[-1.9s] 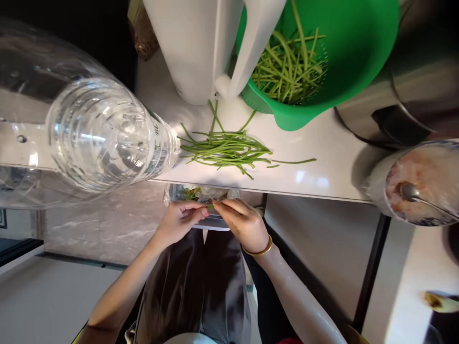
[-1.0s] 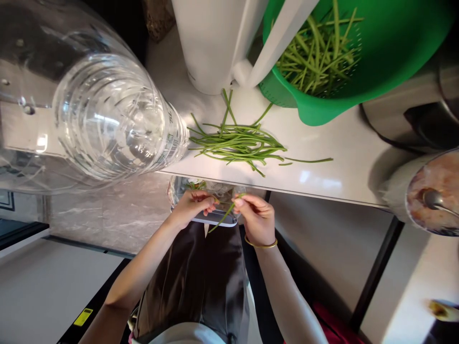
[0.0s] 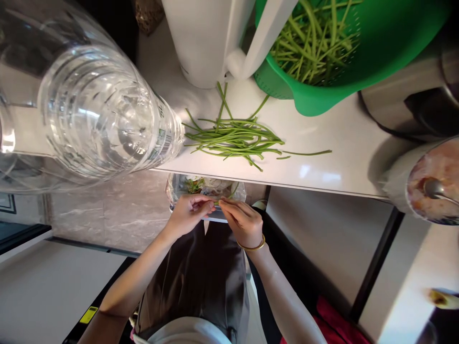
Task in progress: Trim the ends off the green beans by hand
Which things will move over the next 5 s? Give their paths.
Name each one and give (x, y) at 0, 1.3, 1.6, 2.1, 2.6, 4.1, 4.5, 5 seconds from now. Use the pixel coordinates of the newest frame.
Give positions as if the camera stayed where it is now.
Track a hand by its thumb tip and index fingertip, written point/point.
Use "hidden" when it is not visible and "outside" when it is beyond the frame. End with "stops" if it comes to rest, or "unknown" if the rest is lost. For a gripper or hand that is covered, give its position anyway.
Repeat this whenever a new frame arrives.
green bean: (217, 204) (228, 207) (225, 206) (264, 204) (240, 210) (296, 199) (256, 197) (242, 205)
left hand: (216, 203)/(218, 203) (223, 210)/(229, 207) (221, 210)/(225, 209) (195, 194)/(195, 197) (229, 215)/(236, 209) (190, 192)/(192, 192) (208, 195)/(211, 193) (237, 212)/(245, 209)
right hand: (224, 208)/(217, 204) (228, 212)/(227, 207) (229, 212)/(221, 208) (288, 202)/(282, 200) (235, 215)/(238, 211) (328, 200)/(324, 200) (283, 194)/(287, 195) (242, 206)/(244, 202)

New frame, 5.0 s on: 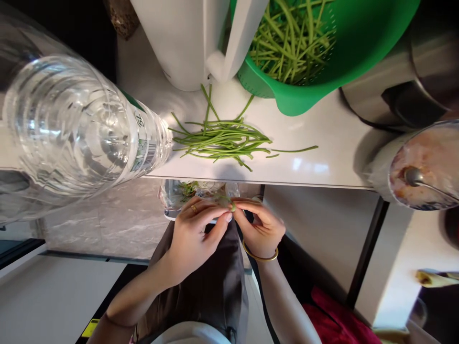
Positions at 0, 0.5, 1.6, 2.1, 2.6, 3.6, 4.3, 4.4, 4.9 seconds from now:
green bean: (232, 207) (225, 215) hidden hidden hidden hidden hidden hidden hidden
green bean: hidden hidden hidden (234, 157) (255, 216) (216, 207) (227, 204) (228, 202) (273, 226)
left hand: (226, 216)/(234, 212) (219, 217)/(226, 217) (206, 199)/(214, 192) (217, 175)/(220, 163) (214, 179)/(217, 177) (210, 209)/(212, 207) (206, 219)/(209, 215) (196, 211)/(199, 207) (184, 195)/(186, 192)
right hand: (232, 208)/(234, 205) (231, 217)/(225, 214) (294, 127)/(316, 108) (253, 142)/(254, 154) (299, 198)/(292, 194) (217, 212)/(213, 204) (241, 190)/(233, 188) (259, 189)/(250, 186) (291, 226)/(288, 214)

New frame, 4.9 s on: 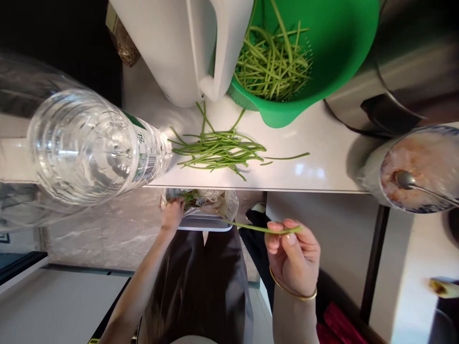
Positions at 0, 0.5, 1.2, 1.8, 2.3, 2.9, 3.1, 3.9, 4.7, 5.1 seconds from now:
green bean: (264, 229) (226, 215) (245, 210) (238, 217) (215, 214) (247, 215) (276, 217) (223, 217) (267, 212) (354, 160)
left hand: (183, 203)/(185, 200) (210, 229)/(215, 226) (183, 204)/(187, 203) (195, 208)/(201, 203) (210, 220)/(214, 219) (181, 204)/(184, 204) (179, 203)/(182, 203) (221, 223)/(223, 220) (182, 202)/(180, 205) (201, 214)/(201, 202)
right hand: (280, 229)/(277, 218) (221, 229)/(215, 220) (260, 216)/(266, 213) (237, 220)/(239, 213) (218, 221)/(211, 216) (263, 219)/(271, 218) (293, 217)/(297, 213) (226, 223)/(221, 218) (295, 212)/(297, 208) (361, 157)/(356, 145)

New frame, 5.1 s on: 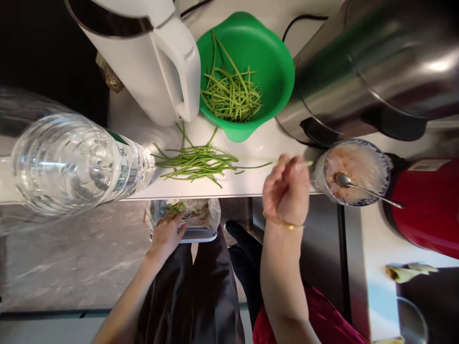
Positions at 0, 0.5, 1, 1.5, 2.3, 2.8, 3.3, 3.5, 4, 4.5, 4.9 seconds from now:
green bean: hidden hidden (211, 178) (223, 200) (201, 217) (232, 215) (198, 214) (197, 219) (194, 220) (263, 210) (233, 199)
left hand: (184, 223)/(185, 211) (187, 209)/(192, 201) (204, 176)/(204, 173) (213, 208)/(215, 202) (197, 220)/(201, 221) (166, 212)/(168, 214) (189, 212)/(193, 215) (194, 218)/(196, 220) (194, 217)/(197, 222) (172, 217)/(176, 215) (181, 229)/(186, 212)
right hand: (289, 161)/(287, 153) (230, 172)/(232, 177) (225, 182)/(221, 185) (223, 202)/(220, 195) (208, 226)/(196, 216) (241, 215)/(240, 203) (204, 221)/(201, 217) (202, 224)/(198, 220) (199, 226)/(196, 221) (304, 207)/(298, 202) (260, 206)/(263, 199)

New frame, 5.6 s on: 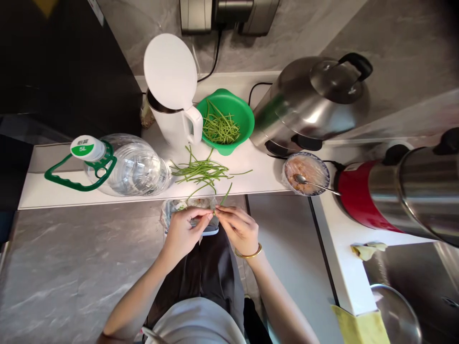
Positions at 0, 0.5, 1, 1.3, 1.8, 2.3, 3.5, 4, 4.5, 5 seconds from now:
green bean: (221, 203) (222, 206) (212, 210) (206, 214) (215, 216) (216, 214) (221, 178) hidden hidden hidden
curved green bean: (199, 188) (199, 188) (199, 188) (199, 188) (199, 188) (199, 188) (199, 188) (199, 188) (202, 188) (212, 195)
left hand: (210, 215)/(213, 215) (188, 210)/(191, 210) (191, 213)/(197, 210) (205, 218)/(207, 219) (192, 217)/(193, 218) (185, 221)/(188, 213) (188, 222)/(185, 222) (194, 219)/(194, 219) (198, 203)/(199, 199) (199, 191)/(199, 189)
right hand: (220, 218)/(213, 214) (234, 209)/(237, 206) (212, 212)/(216, 210) (209, 216)/(206, 216) (217, 221)/(221, 219) (232, 213)/(235, 207) (231, 172)/(231, 170) (231, 166)/(234, 161) (216, 189)/(217, 188) (226, 189)/(223, 192)

